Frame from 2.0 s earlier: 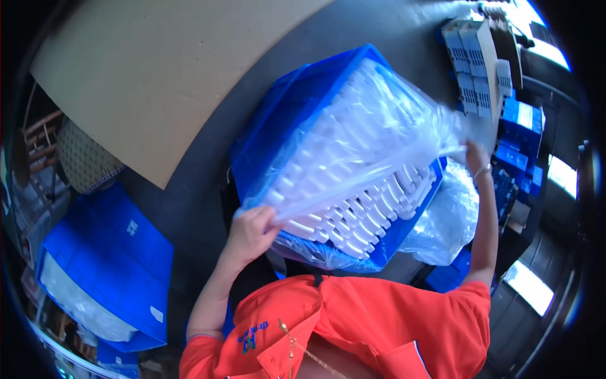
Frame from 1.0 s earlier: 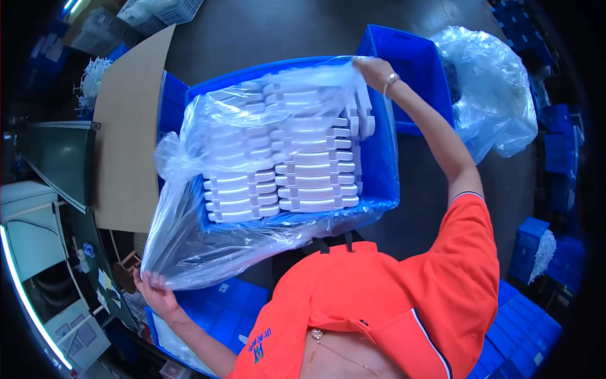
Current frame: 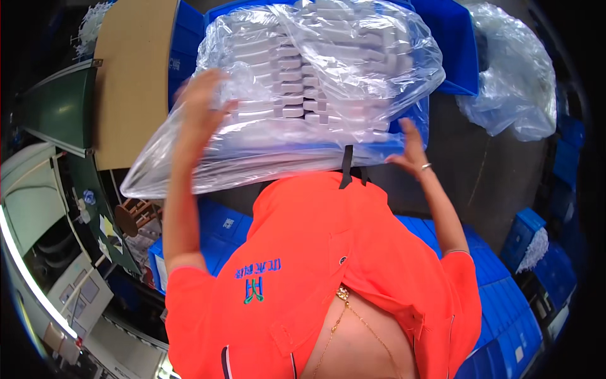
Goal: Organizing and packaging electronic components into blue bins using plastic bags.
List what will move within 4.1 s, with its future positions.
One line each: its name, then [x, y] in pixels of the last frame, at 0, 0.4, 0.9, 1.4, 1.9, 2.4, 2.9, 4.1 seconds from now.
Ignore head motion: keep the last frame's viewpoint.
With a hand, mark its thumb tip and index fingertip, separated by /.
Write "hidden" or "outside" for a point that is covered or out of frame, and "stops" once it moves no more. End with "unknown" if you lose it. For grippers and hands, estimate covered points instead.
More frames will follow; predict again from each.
clear plastic bin liner bag: [303, 95] [308, 89] [313, 96] [318, 101] [319, 102] [318, 100] [318, 95] [318, 95]
left hand: [235, 101]/[226, 77] [258, 81]/[260, 74] [238, 73]/[244, 78] [226, 87]/[229, 86] [275, 94]/[277, 93] [285, 97]/[284, 98] [339, 152]/[343, 149] [365, 205]/[370, 194]
right hand: [388, 156]/[401, 125] [415, 130]/[411, 125] [353, 138]/[350, 133] [357, 162]/[362, 164] [357, 149]/[361, 166] [330, 160]/[333, 162] [422, 165]/[411, 168] [389, 225]/[386, 217]

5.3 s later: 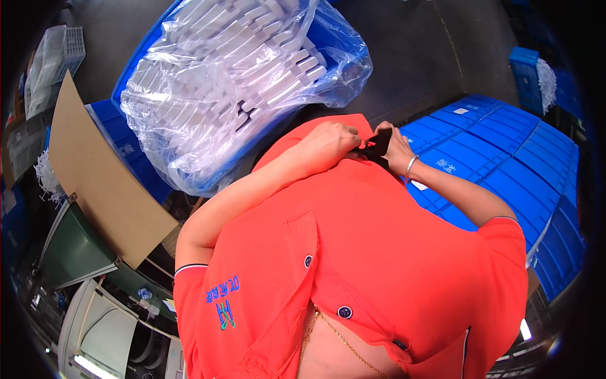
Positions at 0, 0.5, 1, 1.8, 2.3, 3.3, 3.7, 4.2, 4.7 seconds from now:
clear plastic bin liner bag: [237, 83] [237, 83] [224, 75] [215, 90] [223, 84] [217, 61] [204, 57] [204, 66] [181, 67]
left hand: [357, 157]/[349, 149] [294, 115]/[290, 105] [182, 82]/[186, 76] [176, 97]/[182, 91] [190, 94]/[194, 95] [122, 91]/[115, 89] [167, 34]/[150, 18] [161, 17]/[164, 13] [144, 20]/[143, 16]
right hand: [381, 148]/[378, 133] [383, 107]/[381, 93] [288, 47]/[283, 48] [285, 10]/[287, 14] [321, 104]/[320, 107] [297, 1]/outside [131, 5]/[124, 9] [237, 27]/outside outside

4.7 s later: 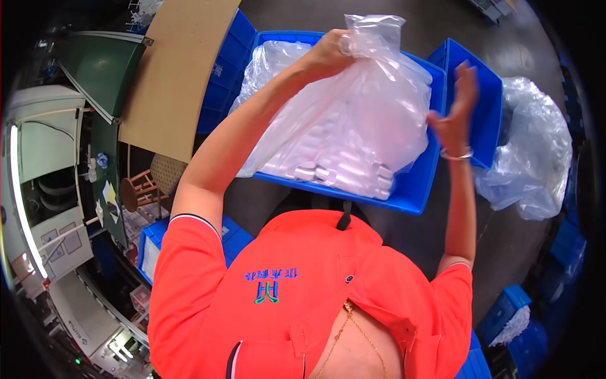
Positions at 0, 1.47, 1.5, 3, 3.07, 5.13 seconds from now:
clear plastic bin liner bag: [341, 109] [316, 110] [319, 110] [312, 98] [314, 100] [339, 110]
left hand: [371, 59]/[374, 54] [282, 125]/[267, 100] [287, 127]/[277, 106] [336, 92]/[342, 74] [322, 98]/[329, 83] [346, 107]/[350, 104]
right hand: [426, 99]/[470, 69] [365, 101]/[374, 77] [365, 100]/[373, 77] [307, 93]/[306, 72] [316, 75]/[314, 58] [342, 107]/[342, 94]

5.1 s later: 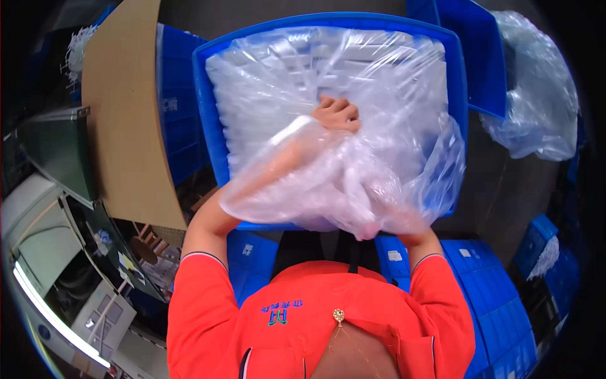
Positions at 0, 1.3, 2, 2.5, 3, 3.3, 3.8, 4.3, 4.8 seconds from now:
clear plastic bin liner bag: [336, 133] [315, 140] [306, 137] [333, 138] [333, 134] [327, 135] [317, 140] [326, 136] [335, 132]
strip of clear tape: hidden hidden [249, 169] [249, 169] [270, 173] [262, 184] [276, 240] [300, 274] [400, 249]
left hand: [345, 126]/[349, 120] [295, 121]/[306, 94] [295, 127]/[300, 123] [329, 118]/[333, 115] [329, 121]/[333, 115] [326, 123]/[331, 118] [323, 123]/[331, 116] [324, 111]/[329, 107] [302, 109]/[311, 100]
right hand: [339, 127]/[333, 107] [333, 122]/[326, 101] [386, 131]/[376, 120] [282, 180]/[282, 169] [275, 191]/[273, 185] [267, 198]/[262, 196] [277, 233]/[264, 237] [306, 270]/[291, 275] [393, 238]/[395, 234]

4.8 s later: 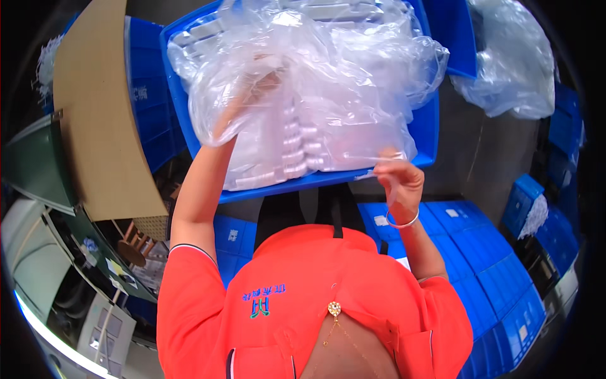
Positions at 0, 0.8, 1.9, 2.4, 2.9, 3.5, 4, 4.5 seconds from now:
clear plastic bin liner bag: [303, 85] [301, 92] [327, 114] [303, 85] [314, 82] [298, 76] [300, 88] [285, 67]
strip of clear tape: [386, 188] [274, 258] [347, 272] [296, 245] stops
left hand: [268, 66]/[277, 57] [299, 63]/[298, 64] [292, 51]/[295, 44] [280, 58]/[287, 53] [334, 64]/[344, 41] [284, 80]/[272, 52] [306, 51]/[305, 27] [306, 79]/[306, 72]
right hand: [376, 173]/[378, 166] [266, 276]/[275, 272] [305, 301]/[319, 259] [337, 125]/[348, 115] [305, 68]/[318, 49] [290, 37]/[295, 21] [318, 27]/[323, 11] [306, 47]/[310, 31]

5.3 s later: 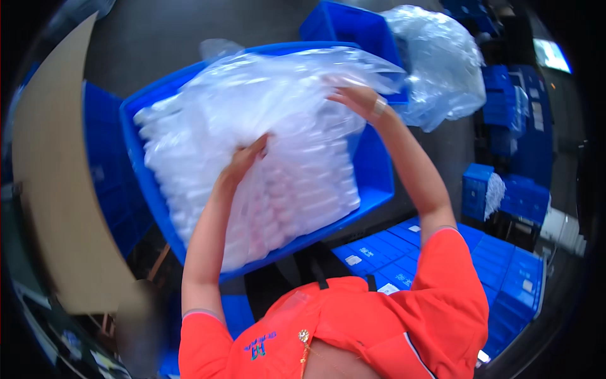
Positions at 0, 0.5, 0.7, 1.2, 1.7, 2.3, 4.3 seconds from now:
clear plastic bin liner bag: [265, 147] [256, 151] [257, 148] [286, 145] [284, 144] [266, 151] [267, 155]
left hand: [267, 134]/[275, 139] [274, 141]/[274, 151] [278, 152]/[279, 154] [288, 157]/[294, 141] [284, 144]/[280, 137] [292, 148]/[292, 141] [293, 143]/[280, 145]
right hand: [328, 96]/[325, 87] [331, 100]/[320, 92] [272, 175]/[261, 170] [307, 169]/[302, 174] [305, 127]/[302, 122] [299, 195]/[287, 180] [228, 186]/[228, 182]

